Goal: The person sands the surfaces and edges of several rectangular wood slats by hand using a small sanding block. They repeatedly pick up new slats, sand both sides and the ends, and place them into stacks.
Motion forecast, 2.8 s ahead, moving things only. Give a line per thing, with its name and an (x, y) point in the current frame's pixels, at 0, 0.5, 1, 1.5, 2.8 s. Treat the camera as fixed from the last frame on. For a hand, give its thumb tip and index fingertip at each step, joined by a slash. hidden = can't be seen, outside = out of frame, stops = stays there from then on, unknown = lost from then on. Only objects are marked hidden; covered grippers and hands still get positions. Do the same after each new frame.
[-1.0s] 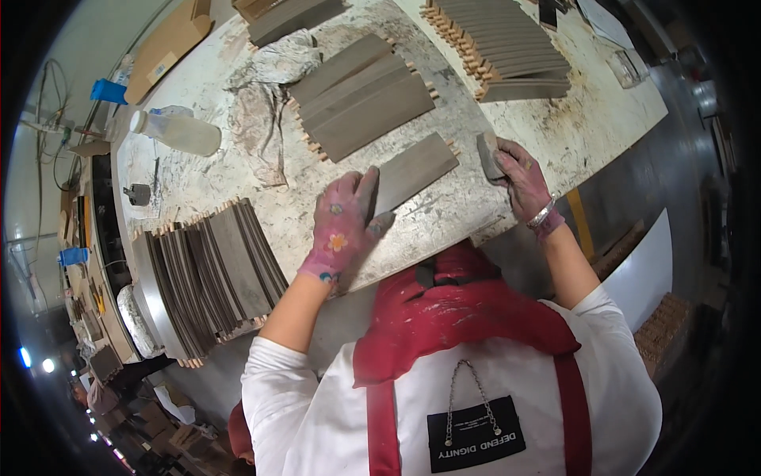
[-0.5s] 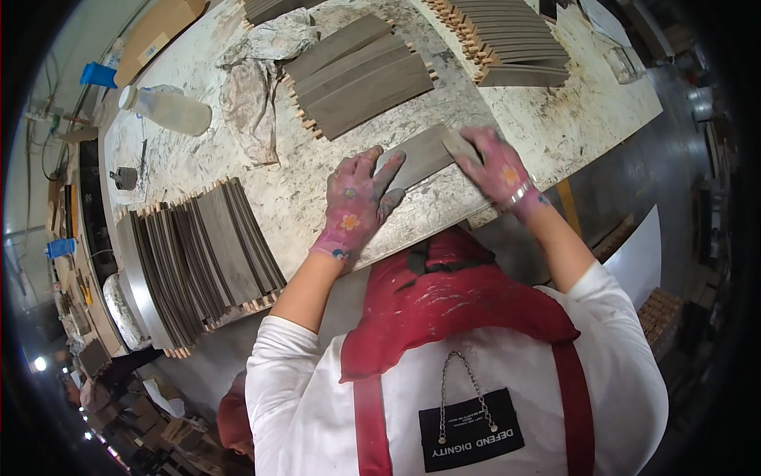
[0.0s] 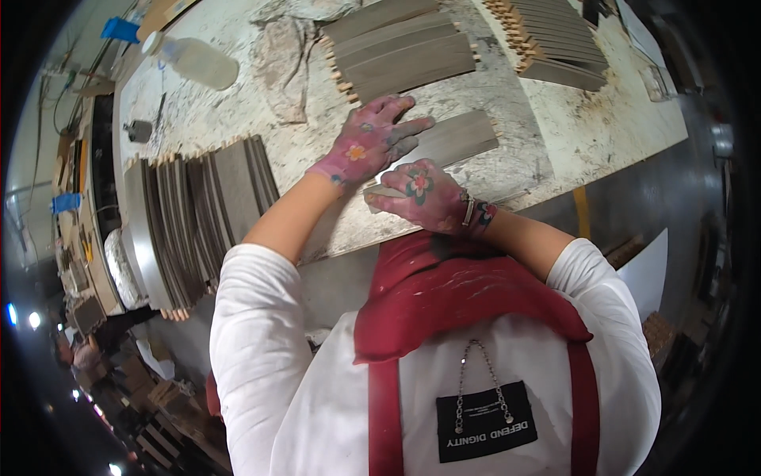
grey wood slat with dowel ends: (441, 143) (438, 145) (436, 145) (429, 152) (429, 133)
small sanding block: (384, 194) (541, 131) (381, 187) (484, 86) (503, 114)
left hand: (410, 141)/(426, 121) (422, 148)/(437, 121) (488, 190)/(477, 157) (387, 203)/(352, 160) (419, 169)/(412, 128)
right hand: (392, 208)/(374, 200) (543, 145)/(544, 115) (401, 192)/(380, 181) (493, 92)/(488, 66) (508, 111)/(503, 100)

